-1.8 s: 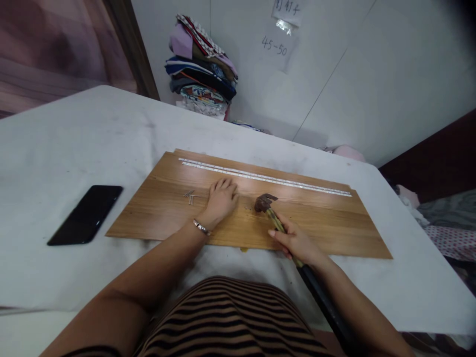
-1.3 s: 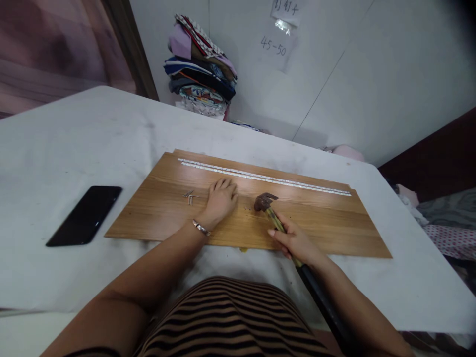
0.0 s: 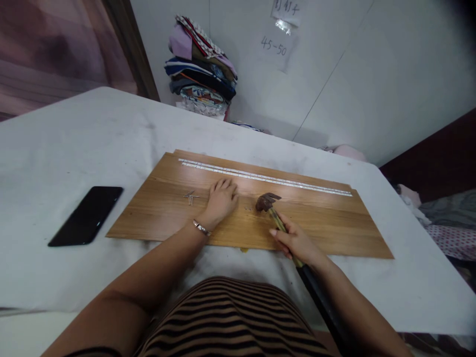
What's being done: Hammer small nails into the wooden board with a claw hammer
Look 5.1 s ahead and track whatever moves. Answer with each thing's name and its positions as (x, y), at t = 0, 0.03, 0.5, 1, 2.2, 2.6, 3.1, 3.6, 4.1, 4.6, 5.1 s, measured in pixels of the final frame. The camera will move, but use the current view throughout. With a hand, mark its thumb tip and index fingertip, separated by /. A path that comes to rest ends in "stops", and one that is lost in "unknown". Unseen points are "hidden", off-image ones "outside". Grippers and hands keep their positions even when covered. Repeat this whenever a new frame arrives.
left hand: (236, 195)/(238, 191) (236, 195)/(238, 191) (251, 210)/(250, 212) (252, 208)/(251, 213) (243, 195)/(241, 202) stops

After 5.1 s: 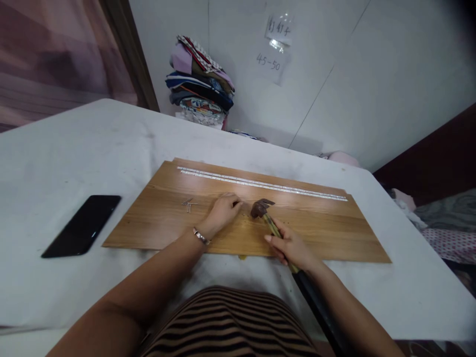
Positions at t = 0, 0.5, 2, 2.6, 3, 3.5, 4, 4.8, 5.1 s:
claw hammer with black grip: (294, 269) (294, 268) (294, 268) (294, 269) (295, 269) (294, 269) (296, 249) (190, 203) (188, 255)
left hand: (241, 203)/(242, 208) (241, 203)/(243, 207) (241, 204)/(242, 208) (240, 204)/(242, 208) (241, 204)/(241, 208) (241, 204)/(242, 208) (244, 199)/(243, 205) (225, 157)/(222, 175) (233, 210)/(232, 224)
right hand: (264, 237)/(262, 216) (264, 236)/(262, 216) (264, 238)/(263, 217) (265, 238)/(264, 217) (264, 238)/(263, 217) (264, 238)/(262, 217) (272, 218)/(269, 198) (279, 189)/(277, 175) (300, 197)/(298, 194)

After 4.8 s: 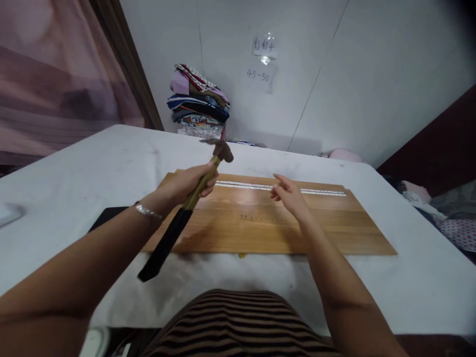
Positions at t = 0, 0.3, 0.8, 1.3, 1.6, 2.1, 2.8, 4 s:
claw hammer with black grip: (189, 205) (189, 253) (205, 257) (206, 254) stops
left hand: (218, 162)/(217, 178) (229, 210)/(230, 224) (244, 215)/(244, 229) (243, 212)/(244, 226) stops
right hand: (272, 188)/(270, 175) (297, 195)/(295, 193) (291, 198)/(288, 196) (292, 199)/(288, 196) (292, 199)/(288, 196) (292, 199)/(288, 196) (297, 200)/(293, 196) (292, 198)/(291, 195)

